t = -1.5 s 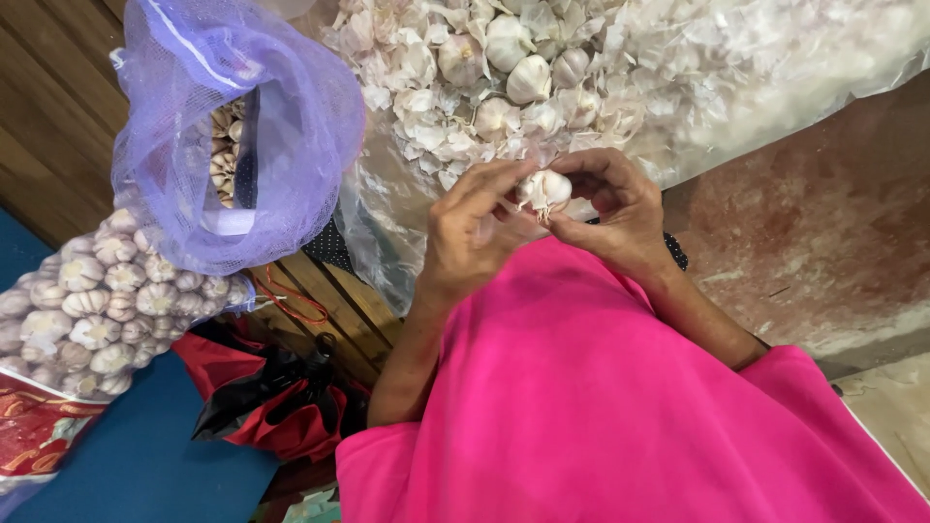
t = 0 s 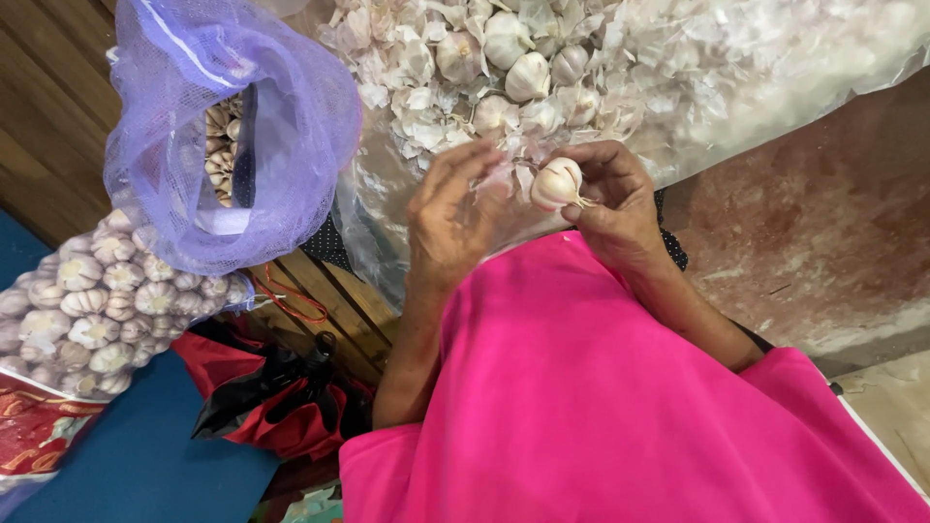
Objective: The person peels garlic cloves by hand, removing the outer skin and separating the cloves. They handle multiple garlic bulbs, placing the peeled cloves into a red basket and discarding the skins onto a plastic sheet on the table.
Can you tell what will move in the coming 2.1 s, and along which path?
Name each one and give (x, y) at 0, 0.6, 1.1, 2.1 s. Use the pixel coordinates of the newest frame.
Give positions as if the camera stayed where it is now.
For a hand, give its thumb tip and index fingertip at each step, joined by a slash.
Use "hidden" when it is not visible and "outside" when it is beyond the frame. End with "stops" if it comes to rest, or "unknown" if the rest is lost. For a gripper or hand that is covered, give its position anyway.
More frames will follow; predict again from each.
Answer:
left hand: (508, 184)/(506, 156) (503, 174)/(492, 197) (527, 198)/(526, 189) (527, 189)/(527, 181)
right hand: (566, 211)/(576, 156) (558, 211)/(551, 162) (539, 211)/(548, 164) (547, 196)/(562, 149)

